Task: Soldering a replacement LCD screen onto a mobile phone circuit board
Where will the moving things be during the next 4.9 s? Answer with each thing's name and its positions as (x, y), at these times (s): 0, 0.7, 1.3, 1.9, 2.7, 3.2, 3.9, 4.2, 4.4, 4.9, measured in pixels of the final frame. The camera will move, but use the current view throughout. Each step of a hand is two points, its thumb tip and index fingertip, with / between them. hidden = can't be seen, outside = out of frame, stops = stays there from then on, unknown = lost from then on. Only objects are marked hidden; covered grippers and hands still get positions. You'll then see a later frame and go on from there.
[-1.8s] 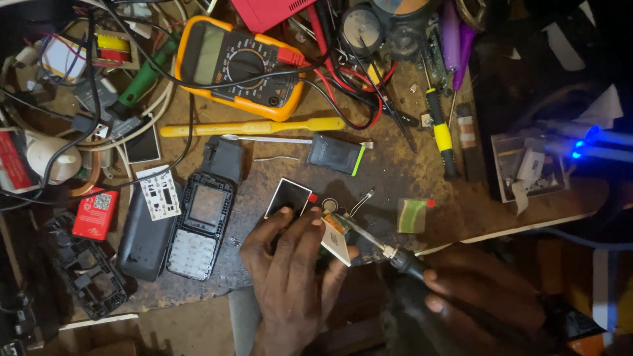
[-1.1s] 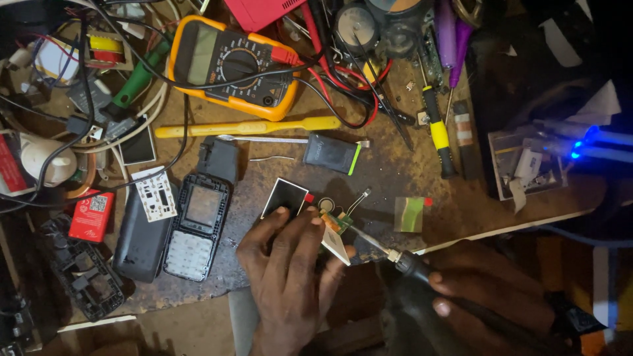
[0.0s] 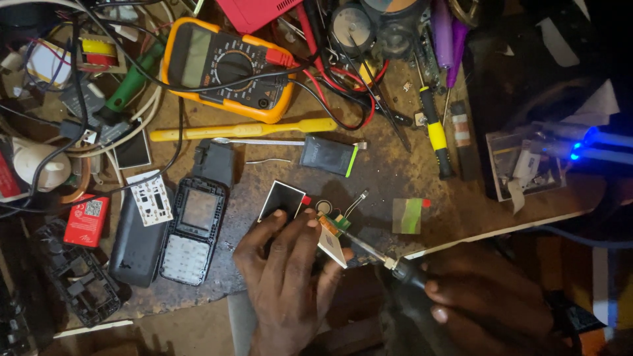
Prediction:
black-handled soldering iron: (411, 274) (409, 273) (409, 272) (408, 273) (409, 274) (407, 273) (402, 272) (400, 269) stops
right hand: (438, 314)/(429, 288) (433, 313)/(427, 287) (437, 315)/(424, 283) (431, 316)/(425, 287) (431, 314)/(423, 287) (430, 316)/(423, 287) (436, 318)/(419, 281) (432, 314)/(415, 282) (431, 315)/(414, 281) (424, 309)/(414, 283)

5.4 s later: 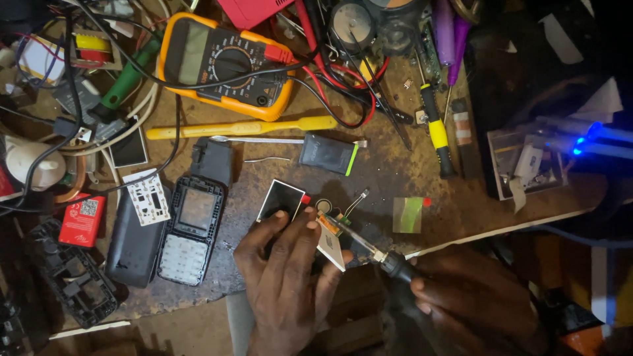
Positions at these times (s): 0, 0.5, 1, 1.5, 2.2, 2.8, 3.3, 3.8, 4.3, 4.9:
black-handled soldering iron: (400, 268) (402, 272) (403, 274) (409, 275) (407, 274) (403, 272) (441, 262) (451, 285) outside hidden
green phone circuit board with LCD screen: (328, 242) (328, 242) (328, 243) (329, 243) (328, 244) (328, 244) (331, 234) (335, 239) (334, 233) (339, 262)
left hand: (348, 259)/(315, 227) (346, 261)/(315, 227) (347, 261)/(314, 228) (346, 261)/(315, 228) (347, 260)/(317, 232) (345, 261)/(317, 232) (348, 246)/(314, 215) (352, 258)/(318, 241) (341, 255)/(304, 259) (340, 288)/(316, 287)
right hand: (429, 315)/(413, 286) (432, 319)/(414, 288) (425, 319)/(417, 289) (433, 320)/(423, 292) (430, 319)/(420, 290) (426, 315)/(421, 288) (457, 300)/(468, 275) (469, 333)/(464, 285) outside outside

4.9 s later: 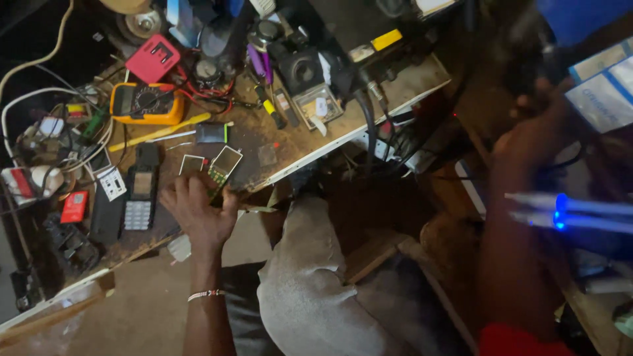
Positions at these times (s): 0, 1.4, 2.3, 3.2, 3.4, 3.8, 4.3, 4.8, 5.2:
green phone circuit board with LCD screen: (220, 173) (220, 170) (219, 166) (213, 170) (211, 171) (200, 193) (210, 175) stops
left hand: (226, 190)/(210, 190) (224, 187)/(212, 188) (223, 185)/(212, 183) (207, 195)/(202, 188) (208, 197)/(202, 188) (209, 198)/(200, 189) (119, 223)/(107, 219) (182, 223)/(169, 213) (210, 205)/(190, 190)
right hand: (565, 85)/(555, 82) (545, 38)/(545, 40) (547, 7)/(538, 8) (328, 152)/(318, 136) (263, 201)/(240, 182) (182, 179)/(199, 175) (223, 174)/(249, 164) (220, 171)/(231, 149) (219, 169)/(232, 157)

